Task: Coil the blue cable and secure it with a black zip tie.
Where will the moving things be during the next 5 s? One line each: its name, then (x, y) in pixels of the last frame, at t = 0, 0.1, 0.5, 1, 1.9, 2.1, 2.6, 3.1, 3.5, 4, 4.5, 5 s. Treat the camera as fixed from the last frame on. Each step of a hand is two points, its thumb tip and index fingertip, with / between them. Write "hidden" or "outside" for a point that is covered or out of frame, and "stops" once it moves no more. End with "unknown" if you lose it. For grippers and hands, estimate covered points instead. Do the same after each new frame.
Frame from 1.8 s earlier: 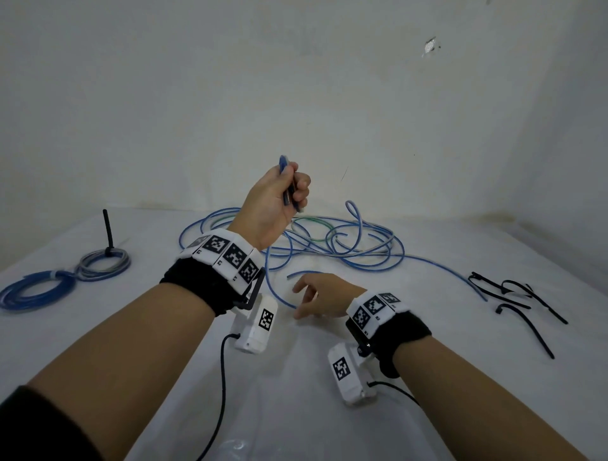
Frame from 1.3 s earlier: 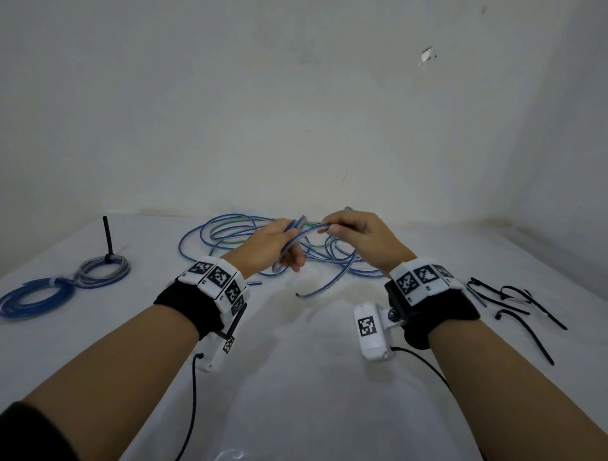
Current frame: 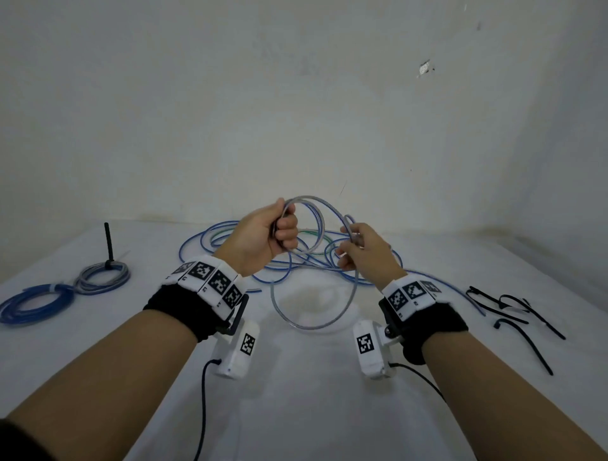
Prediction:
blue-grey cable: (313, 242) (307, 219) (287, 202) (288, 221) (314, 257) (313, 254) (304, 230) (295, 229) (298, 235) (281, 229) (299, 247) (316, 256)
left hand: (283, 199)/(294, 209) (277, 190)/(291, 197) (261, 178)/(270, 180) (273, 195)/(279, 198) (305, 228)/(313, 247) (300, 223)/(308, 242) (286, 208)/(301, 214) (276, 197)/(294, 205) (291, 209)/(306, 212) (267, 190)/(286, 200) (301, 219)/(315, 232) (313, 224)/(312, 253)
right hand: (343, 244)/(341, 233) (336, 254)/(339, 242) (338, 262)/(345, 257) (333, 270)/(317, 260) (337, 224)/(349, 233) (330, 250)/(320, 229) (327, 251)/(322, 249) (320, 257)/(320, 258) (309, 261)/(312, 263) (308, 280)/(306, 278) (304, 261)/(307, 254) (309, 248)/(318, 227)

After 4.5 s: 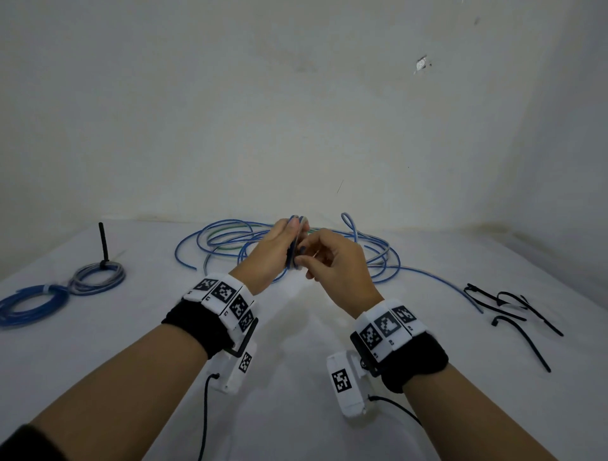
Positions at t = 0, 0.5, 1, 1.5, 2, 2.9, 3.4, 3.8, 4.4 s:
blue-grey cable: (295, 245) (311, 255) (319, 271) (338, 265) (391, 266) (485, 277) (454, 261) (383, 240) (294, 245)
black zip tie: (525, 337) (525, 337) (525, 337) (525, 337) (525, 337) (537, 333) (502, 284) (430, 230) (317, 217)
left hand: (296, 217)/(310, 230) (308, 222)/(307, 252) (310, 232)/(319, 252) (332, 228)/(348, 246) (388, 230)/(396, 253) (477, 244)/(487, 263) (443, 230)/(456, 248) (370, 212)/(382, 228) (283, 209)/(293, 234)
right hand: (299, 259)/(302, 252) (304, 247)/(313, 225) (318, 244)/(321, 241) (348, 232)/(337, 231) (403, 237)/(402, 232) (512, 324)/(538, 333) (487, 281)/(492, 274) (420, 239)/(412, 235) (314, 228)/(305, 235)

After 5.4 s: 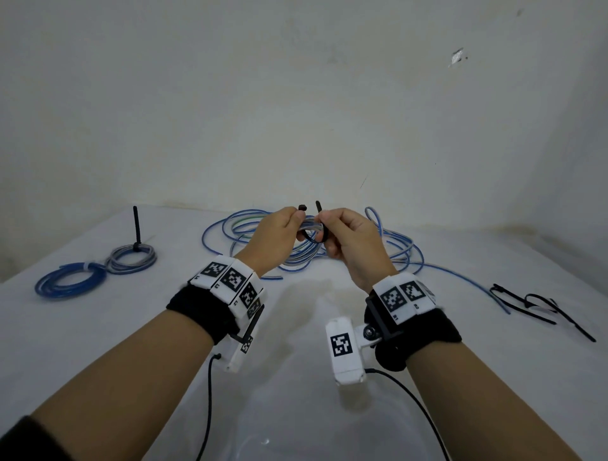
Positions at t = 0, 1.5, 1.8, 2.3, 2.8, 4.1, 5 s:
blue-grey cable: (304, 242) (317, 255) (320, 265) (319, 268) (324, 263) (330, 275) (287, 224)
black zip tie: (320, 223) (328, 238) (340, 232) (339, 226) (343, 223) (348, 226) (286, 191)
left hand: (301, 209)/(306, 224) (319, 226)/(319, 236) (330, 233)/(325, 250) (325, 228)/(327, 238) (333, 227)/(327, 242) (340, 234)/(346, 246) (284, 200)/(282, 220)
right hand: (323, 215)/(319, 222) (331, 224)/(331, 226) (346, 218)/(354, 220) (341, 217)/(341, 220) (346, 212)/(347, 213) (344, 229)/(345, 232) (274, 221)/(279, 229)

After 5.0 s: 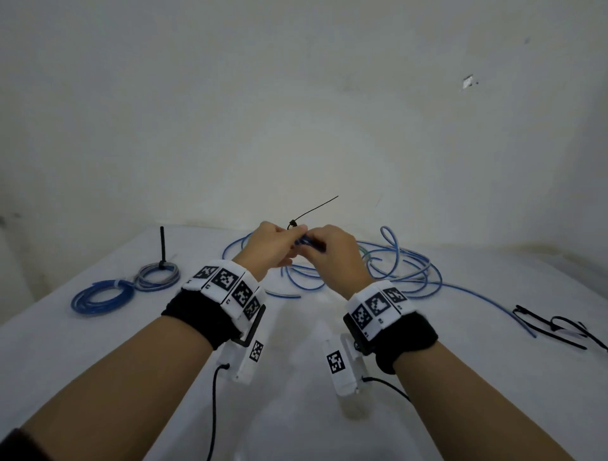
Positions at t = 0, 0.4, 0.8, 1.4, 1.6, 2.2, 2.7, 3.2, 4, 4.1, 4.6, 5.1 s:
blue-grey cable: (306, 243) (250, 256) (167, 267) (67, 322) (69, 330) stops
black zip tie: (306, 213) (247, 219) (158, 228) (71, 284) (73, 290) (82, 295) stops
blue cable: hidden (347, 262) (347, 262) (347, 262) (347, 262) (347, 262) (347, 262) (329, 229) (345, 199) (345, 195) (348, 188) (353, 227)
left hand: (305, 222)/(302, 240) (226, 233)/(239, 238) (146, 264)/(143, 275) (43, 322)/(36, 322) (43, 325)/(36, 325) (234, 245)/(234, 242) (298, 263)/(294, 269) (319, 204)/(303, 212) (312, 197)/(320, 204) (317, 192)/(325, 196) (321, 218)/(317, 213) (357, 264)/(364, 262)
right hand: (295, 242)/(300, 249) (264, 241)/(267, 260) (175, 260)/(181, 268) (86, 321)/(79, 318) (88, 325)/(82, 327) (287, 260)/(289, 266) (341, 261)/(341, 263) (328, 224)/(324, 231) (377, 200)/(372, 201) (377, 206)/(372, 209) (397, 190)/(384, 184) (389, 216)/(376, 191)

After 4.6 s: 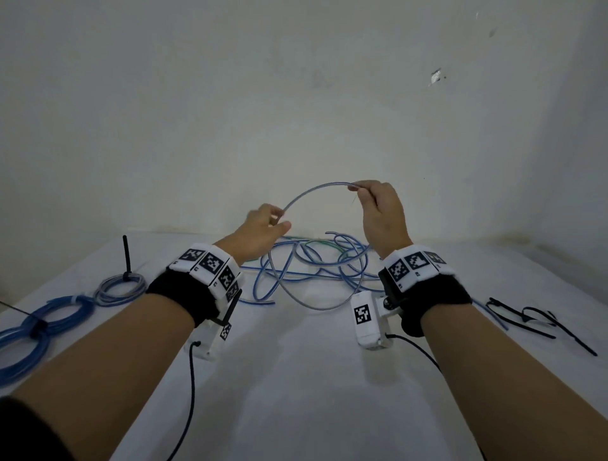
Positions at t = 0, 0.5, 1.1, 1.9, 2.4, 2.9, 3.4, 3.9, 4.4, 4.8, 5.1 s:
blue cable: (318, 188) (324, 228) (311, 232) (331, 246) (323, 236) (316, 239) (295, 249) (325, 246) stops
left hand: (288, 220)/(285, 216) (325, 268)/(334, 264) (315, 204)/(328, 220) (314, 246)/(323, 262) (305, 201)/(322, 202) (293, 196)/(313, 200) (283, 228)/(298, 233) (303, 230)/(313, 255) (307, 249)/(311, 261) (307, 242)/(314, 244) (315, 242)/(318, 241)
right hand: (364, 190)/(351, 184) (357, 216)/(344, 191) (341, 205)/(340, 188) (352, 198)/(343, 195) (307, 262)/(323, 243) (293, 320)/(289, 296) (312, 267)/(305, 272) (358, 206)/(348, 211) (371, 203)/(357, 205) (370, 207)/(355, 207) (358, 210)/(342, 213)

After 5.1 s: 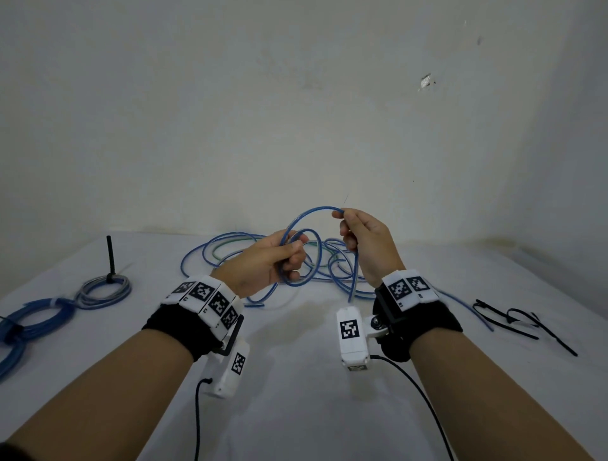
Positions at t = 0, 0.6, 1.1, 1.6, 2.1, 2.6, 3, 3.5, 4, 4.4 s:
blue cable: (315, 245) (324, 252) (311, 233) (289, 215) (281, 233) (292, 250) (311, 266) (312, 227) (330, 214) (319, 246)
left hand: (305, 244)/(308, 243) (301, 239)/(316, 254) (283, 204)/(286, 210) (244, 181)/(251, 187) (291, 229)/(293, 242) (284, 236)/(277, 246) (267, 251)/(275, 264) (249, 235)/(252, 246) (281, 242)/(281, 259) (286, 238)/(287, 253)
right hand: (349, 212)/(333, 215) (360, 213)/(346, 213) (326, 246)/(324, 248) (320, 265)/(323, 262) (309, 263)/(299, 274) (322, 260)/(325, 244) (354, 268)/(339, 234) (349, 267)/(350, 260) (377, 250)/(372, 248) (354, 267)/(361, 260)

